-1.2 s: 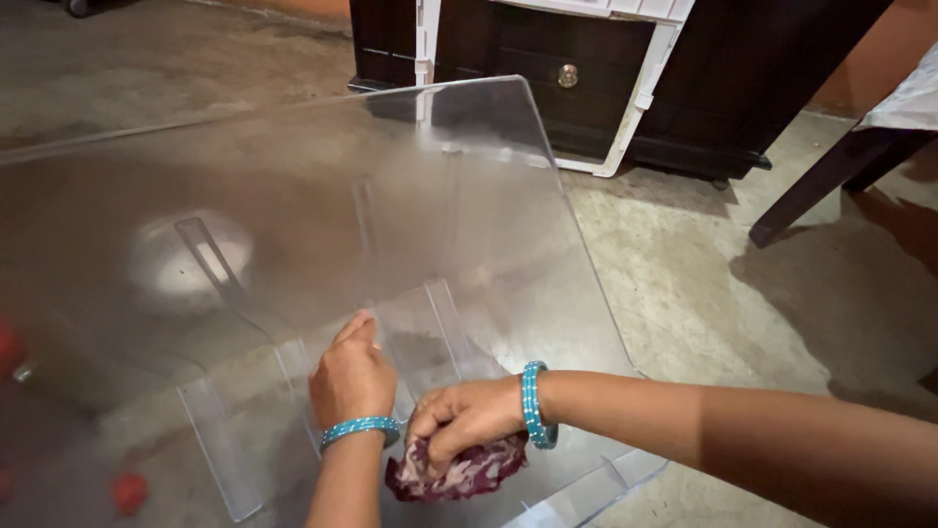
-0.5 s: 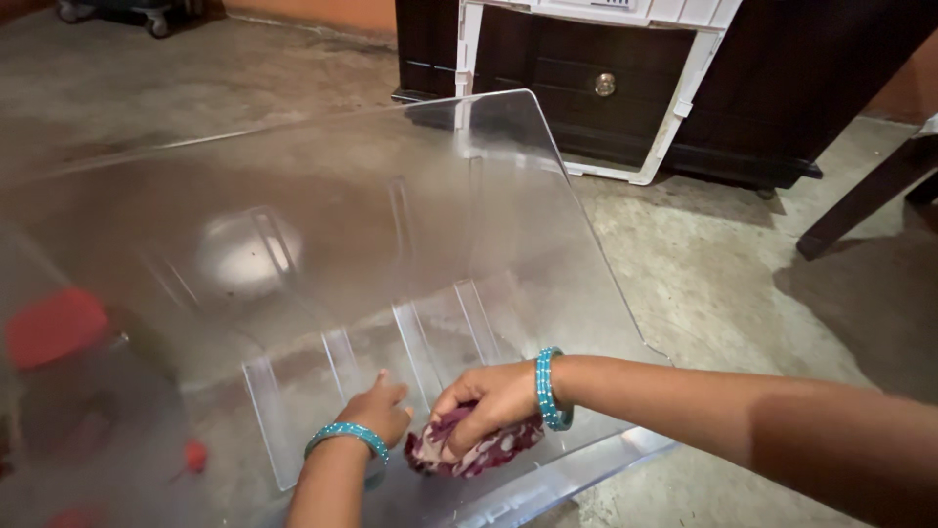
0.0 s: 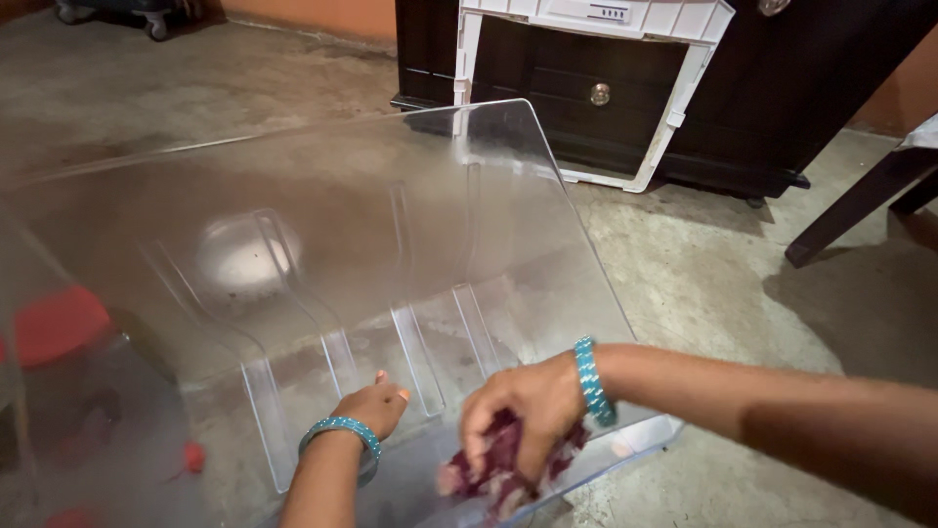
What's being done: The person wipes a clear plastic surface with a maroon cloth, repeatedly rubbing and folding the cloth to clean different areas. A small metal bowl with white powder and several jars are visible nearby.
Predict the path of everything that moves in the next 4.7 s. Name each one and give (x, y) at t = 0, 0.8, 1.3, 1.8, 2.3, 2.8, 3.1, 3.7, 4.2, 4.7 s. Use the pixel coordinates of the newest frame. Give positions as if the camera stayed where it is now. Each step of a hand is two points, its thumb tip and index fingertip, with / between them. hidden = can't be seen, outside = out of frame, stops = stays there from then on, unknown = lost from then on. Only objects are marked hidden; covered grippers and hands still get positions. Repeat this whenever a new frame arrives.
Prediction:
maroon patterned cloth: (506, 462) (541, 452) (431, 498) (577, 432) (469, 508) (447, 461) (424, 468) (529, 463) (584, 419) (584, 413)
clear plastic fridge drawer: (330, 320) (328, 320) (321, 312) (331, 310) (335, 307) (343, 327) (346, 323) (343, 330) (343, 319) (364, 321)
left hand: (402, 394)/(400, 399) (400, 393)/(396, 398) (403, 389)/(398, 390) (402, 393)/(396, 393) (409, 393)/(404, 397) (392, 416)/(396, 415) (358, 370)/(361, 393) (461, 446)/(398, 405) (482, 483)/(421, 404) (535, 452)/(504, 348)
right hand: (533, 486)/(483, 473) (573, 486)/(507, 461) outside/(404, 495) (596, 466)/(550, 452) outside/(440, 487) (467, 497)/(425, 435) (423, 511)/(395, 432) (533, 475)/(498, 441) (582, 440)/(559, 392) (582, 431)/(560, 389)

